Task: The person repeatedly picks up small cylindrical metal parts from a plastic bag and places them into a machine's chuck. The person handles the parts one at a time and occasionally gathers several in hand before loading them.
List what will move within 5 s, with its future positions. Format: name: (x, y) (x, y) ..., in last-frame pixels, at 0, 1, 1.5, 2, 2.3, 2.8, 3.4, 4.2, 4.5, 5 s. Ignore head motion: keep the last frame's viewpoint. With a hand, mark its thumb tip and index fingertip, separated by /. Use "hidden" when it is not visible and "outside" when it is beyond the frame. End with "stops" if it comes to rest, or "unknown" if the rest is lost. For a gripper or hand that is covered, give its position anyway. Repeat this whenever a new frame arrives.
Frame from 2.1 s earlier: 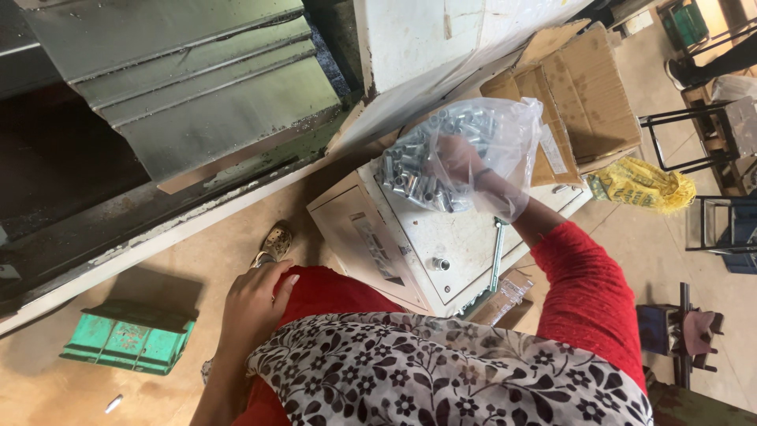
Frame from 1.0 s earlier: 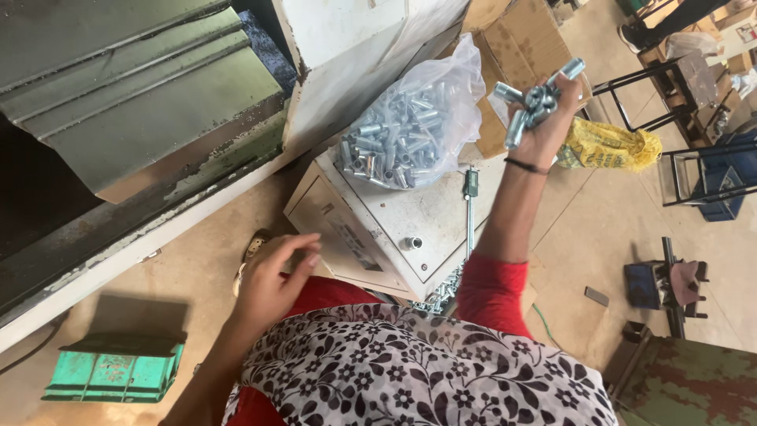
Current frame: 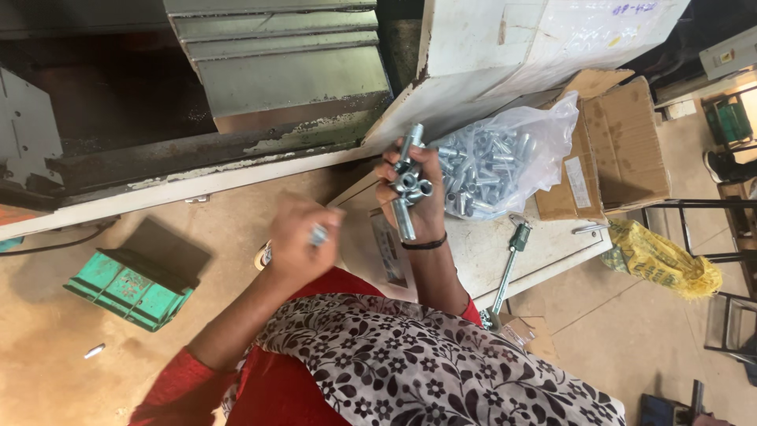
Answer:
handful of silver metal sleeves: (409, 183) (341, 197) (321, 199) (319, 207) (298, 215) (313, 229) (323, 244) (207, 250) (52, 188) outside
silver metal sleeve: hidden hidden hidden hidden hidden hidden hidden (243, 206) (172, 135) outside
left hand: (334, 215)/(330, 205) (289, 213)/(297, 193) (271, 198)/(297, 177) (272, 189)/(304, 171) (278, 192)/(296, 176) (301, 203)/(311, 189) (314, 223)/(328, 211) (183, 228)/(190, 212) (3, 157)/(21, 143) outside
right hand: (413, 149)/(401, 144) (346, 174)/(342, 175) (312, 197)/(317, 182) (315, 220)/(321, 201) (289, 236)/(302, 198) (293, 234)/(307, 217) (320, 238)/(330, 232) (296, 180)/(273, 165) (253, 105)/(239, 123) outside

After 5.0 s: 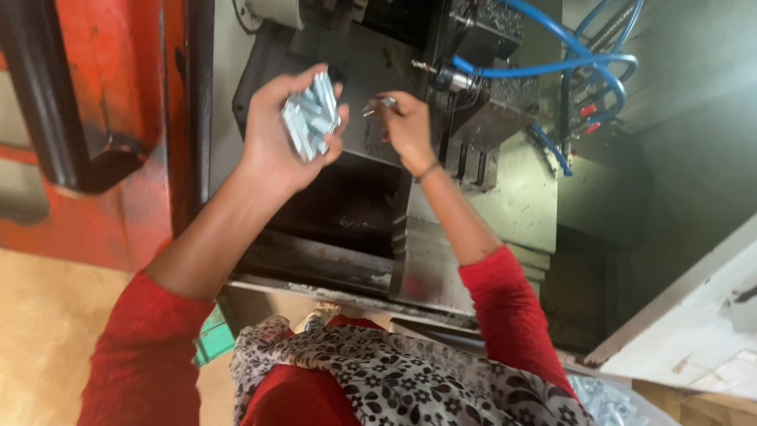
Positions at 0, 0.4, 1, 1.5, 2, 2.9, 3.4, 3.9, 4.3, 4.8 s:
handful of silver metal sleeves: (310, 117) (276, 100) (282, 105) (289, 108) (281, 118) (303, 195) (352, 365) (336, 400) outside outside
silver metal sleeve: (378, 106) (390, 6) outside outside outside (397, 7) hidden hidden hidden hidden
silver metal sleeve: hidden outside outside hidden hidden (426, 137) (409, 216) (390, 307) (372, 391) outside
left hand: (306, 71)/(322, 61) (266, 59)/(287, 54) (273, 68)/(295, 65) (282, 69)/(304, 66) (276, 80)/(300, 80) (299, 162)/(314, 151) (351, 339)/(364, 331) (330, 374)/(345, 358) (305, 418)/(323, 392) outside
right hand: (375, 101)/(377, 96) (396, 18)/(400, 15) outside outside outside (441, 126)/(436, 120) outside (707, 341)/(708, 318) (434, 372)/(395, 346) outside

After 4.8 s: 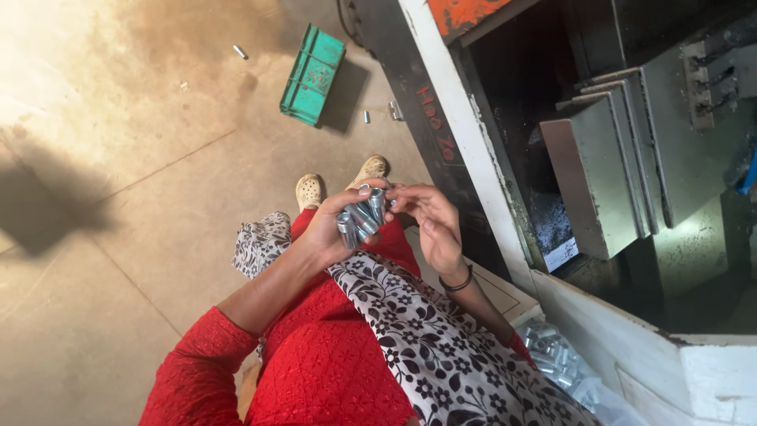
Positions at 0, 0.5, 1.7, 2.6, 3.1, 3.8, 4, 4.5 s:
handful of silver metal sleeves: (361, 218) (281, 155) (225, 32) (256, 54) (318, 67) (318, 98) (312, 89) (244, 71)
silver metal sleeve: (240, 51) (240, 51) (240, 51) (283, 42) (396, 113) (372, 126) (363, 131) (336, 145)
silver metal sleeve: (365, 116) (365, 116) (365, 116) (365, 116) (365, 116) (392, 146) (384, 138) (321, 130)
left hand: (366, 190)/(382, 184) (268, 129)/(284, 117) (210, 13)/(222, 9) (249, 43)/(256, 44) (312, 52)/(322, 52) (312, 86)/(322, 92) (309, 76)/(319, 82) (257, 54)/(275, 73)
right hand: (428, 220)/(405, 191) (387, 131)/(367, 120) (284, 50)/(285, 48) (278, 42)/(280, 48) (405, 100)/(395, 104) (389, 144)/(394, 148) (382, 135)/(387, 140) (321, 128)/(325, 128)

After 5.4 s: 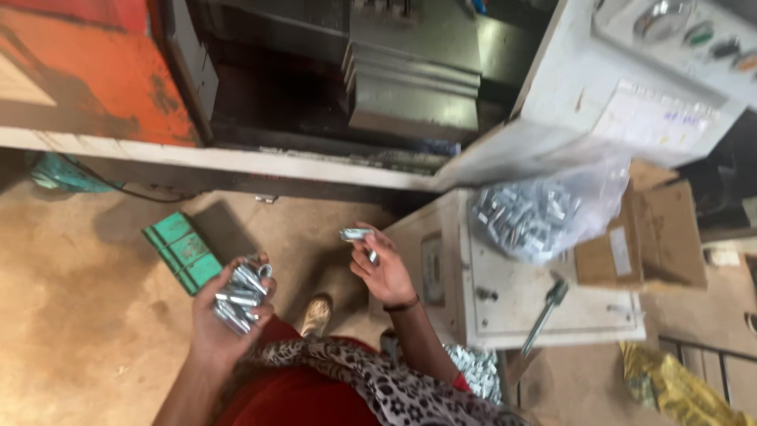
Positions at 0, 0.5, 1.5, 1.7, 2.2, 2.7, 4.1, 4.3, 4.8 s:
handful of silver metal sleeves: (241, 296) (282, 183) (271, 40) outside outside (320, 57) (399, 205) (399, 205) (413, 207)
silver metal sleeve: (371, 254) hidden hidden outside outside outside hidden hidden (523, 168)
silver metal sleeve: (355, 234) (368, 206) (389, 158) (372, 16) outside (382, 74) (522, 278) (523, 275) (524, 281)
left hand: (223, 274)/(238, 267) (271, 165)/(282, 160) (267, 8)/(278, 11) outside outside (322, 30)/(336, 43) (404, 187)/(413, 201) (403, 186)/(414, 200) (418, 190)/(429, 200)
right hand: (373, 241)/(360, 238) (397, 258)/(391, 262) (391, 146)/(380, 142) (382, 10)/outside outside (380, 72)/(387, 51) (522, 274)/(528, 271) (526, 272)/(532, 267) (481, 205)/(482, 186)

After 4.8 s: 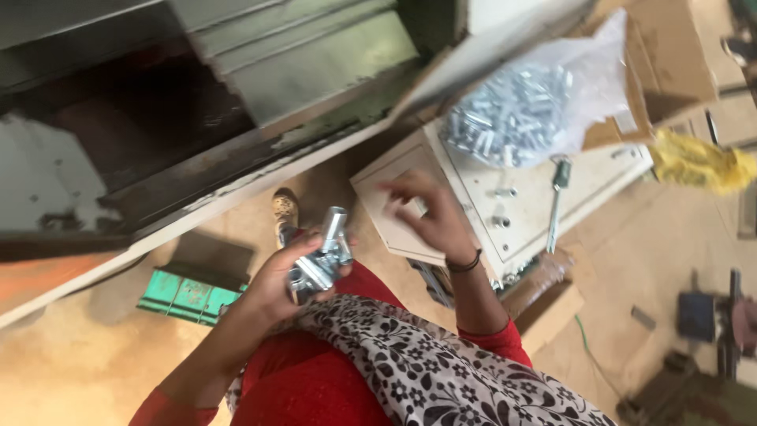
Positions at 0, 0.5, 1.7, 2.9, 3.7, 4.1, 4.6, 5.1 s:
handful of silver metal sleeves: (321, 258) (185, 271) outside outside outside outside (235, 231) (337, 276)
silver metal sleeve: hidden hidden outside hidden outside outside (561, 14) (512, 240)
silver metal sleeve: (408, 204) outside outside outside outside hidden hidden hidden
left hand: (313, 239)/(337, 231) (161, 234)/(180, 227) outside outside outside outside (221, 203)/(237, 199) (334, 248)/(348, 247)
right hand: (400, 206)/(389, 182) (210, 180)/(198, 164) outside outside outside outside outside (514, 239)/(516, 226)

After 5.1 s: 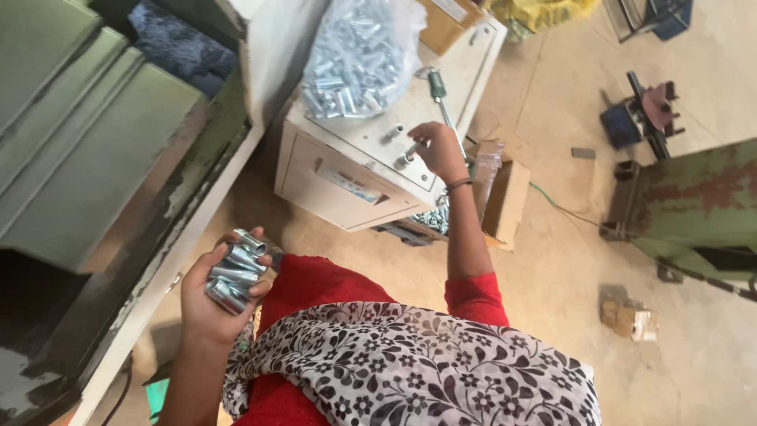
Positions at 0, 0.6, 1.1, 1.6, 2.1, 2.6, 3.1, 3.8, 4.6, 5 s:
handful of silver metal sleeves: (237, 272) (278, 256) (305, 248) (233, 249) (115, 308) (7, 400) outside outside outside outside
silver metal sleeve: (414, 148) (398, 156) (387, 161) (387, 161) (387, 161) (387, 161) (387, 161) (387, 161) (387, 161) hidden
left hand: (218, 248)/(233, 239) (269, 230)/(283, 222) (286, 207)/(305, 192) (243, 243)/(260, 197) (109, 302)/(98, 263) outside outside outside outside outside
right hand: (415, 146)/(409, 133) (405, 149)/(412, 130) (285, 264)/(297, 223) (218, 277)/(219, 236) (93, 343)/(50, 303) (0, 416)/outside outside outside outside outside

